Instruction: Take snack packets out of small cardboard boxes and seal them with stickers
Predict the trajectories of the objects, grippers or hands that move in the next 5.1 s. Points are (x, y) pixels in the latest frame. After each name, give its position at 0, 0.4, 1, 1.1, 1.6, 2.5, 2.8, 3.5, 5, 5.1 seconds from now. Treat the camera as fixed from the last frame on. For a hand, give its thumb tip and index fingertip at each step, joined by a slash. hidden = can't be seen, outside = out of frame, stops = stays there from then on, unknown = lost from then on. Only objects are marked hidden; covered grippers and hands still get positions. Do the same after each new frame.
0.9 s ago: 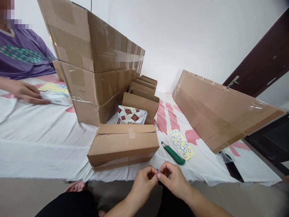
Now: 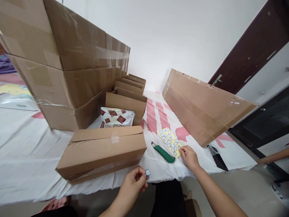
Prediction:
small cardboard box: (103, 153) (103, 153) (103, 153) (103, 153) (103, 153) (103, 153) (103, 153) (110, 158) (117, 152) (117, 152)
green utility knife: (163, 153) (163, 153) (163, 153) (163, 153) (163, 153) (163, 153) (159, 151) (84, 138) (154, 123) (155, 121)
small blue-edged white sticker: (147, 173) (147, 173) (150, 176) (150, 176) (164, 161) (174, 144) hidden hidden hidden hidden
left hand: (150, 173)/(146, 177) (148, 173)/(145, 174) (151, 175)/(147, 178) (152, 175)/(147, 178) (151, 177)/(148, 179) (150, 185)/(153, 188) (109, 182)/(113, 179) (81, 162)/(84, 151) (88, 155)/(74, 141) (89, 155)/(75, 140)
right hand: (181, 150)/(179, 151) (177, 153)/(174, 154) (150, 182)/(150, 178) (151, 179)/(152, 177) (164, 160)/(164, 161) (175, 145)/(172, 144) (163, 158)/(159, 149) (100, 139)/(87, 134) (159, 126)/(151, 119) (158, 125)/(153, 118)

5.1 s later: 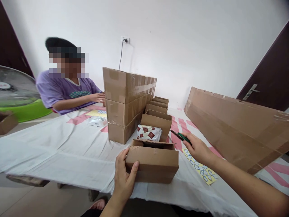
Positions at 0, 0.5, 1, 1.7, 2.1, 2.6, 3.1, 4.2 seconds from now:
small cardboard box: (153, 162) (154, 162) (154, 162) (158, 159) (161, 164) (162, 165) (161, 166) (154, 153)
green utility knife: (182, 137) (184, 175) (190, 177) stops
red snack packet: hidden (156, 157) (156, 157) (156, 157) (156, 157) (155, 159) (155, 161) (226, 208)
left hand: (135, 161)/(128, 148) (132, 163)/(131, 163) (136, 161)/(136, 158) (138, 168)/(135, 148) (142, 174)/(144, 171) (143, 177)/(144, 175) (148, 183)/(137, 146) (143, 161)/(135, 145)
right hand: (184, 141)/(179, 134) (178, 164)/(176, 158) (164, 167)/(158, 155) (171, 165)/(173, 158) (167, 162)/(167, 166) unknown

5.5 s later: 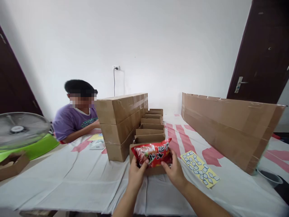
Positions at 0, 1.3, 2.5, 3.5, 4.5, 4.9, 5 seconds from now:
small cardboard box: (150, 151) (147, 151) (150, 136) stops
red snack packet: (152, 153) (148, 173) (150, 152) (150, 152) (149, 145) (147, 158) (147, 158)
left hand: (147, 158)/(142, 151) (147, 182)/(148, 167) (151, 159)/(148, 148) (152, 160)/(149, 151) (148, 155)/(149, 144) (159, 182)/(154, 166) (160, 184)/(155, 169)
right hand: (164, 161)/(169, 147) (162, 190)/(163, 173) (182, 187)/(180, 179) (188, 204)/(186, 207) unknown

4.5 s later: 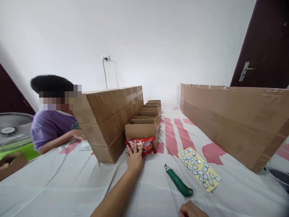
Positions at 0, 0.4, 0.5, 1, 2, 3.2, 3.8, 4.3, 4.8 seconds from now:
red snack packet: (142, 145) (138, 161) (138, 161) (138, 161) (135, 162) (137, 158) (138, 151) stops
left hand: (142, 155)/(143, 143) (153, 186)/(148, 168) (153, 188)/(149, 171) (127, 164)/(117, 155) (145, 159)/(144, 151) (136, 151)/(136, 153) (144, 159)/(143, 151) (146, 188)/(150, 183) (98, 211)/(100, 201)

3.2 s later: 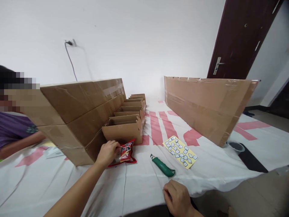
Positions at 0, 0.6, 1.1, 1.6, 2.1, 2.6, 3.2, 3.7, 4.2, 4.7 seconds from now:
small cardboard box with label: hidden (36, 185) (36, 185) (36, 185) (30, 194) (98, 198) (84, 207) (75, 216) (82, 214) (87, 210)
green utility knife: (163, 166) (163, 166) (163, 166) (163, 166) (163, 166) (163, 166) (166, 153) (168, 143) (117, 165) (124, 163)
red snack packet: (122, 154) (122, 147) stops
left hand: (119, 147)/(119, 149) (129, 153)/(127, 146) (131, 179)/(134, 174) (77, 214)/(77, 204) outside/(50, 211) (77, 198)/(88, 187) (85, 195)/(96, 188) (87, 192)/(96, 174) (92, 189)/(96, 172) (93, 187)/(98, 174)
right hand: (167, 189)/(166, 193) (167, 189)/(166, 193) (165, 191)/(165, 193) (97, 192)/(98, 170) (71, 202)/(73, 168) (149, 195)/(140, 164) unknown

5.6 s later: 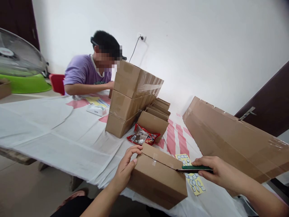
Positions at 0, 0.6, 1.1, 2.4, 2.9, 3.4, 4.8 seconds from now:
green utility knife: (196, 169) (199, 155) (188, 197) (190, 194) stops
left hand: (136, 158)/(140, 155) (137, 158)/(145, 153) (137, 159)/(145, 153) (138, 157)/(145, 155) (139, 157)/(146, 154) (138, 157)/(146, 154) (142, 163)/(145, 156)
right hand: (199, 171)/(191, 167) (201, 160)/(196, 152) (185, 174)/(182, 173) (159, 164)/(157, 155) (159, 156)/(157, 156) (160, 155)/(156, 155) (200, 177)/(200, 178)

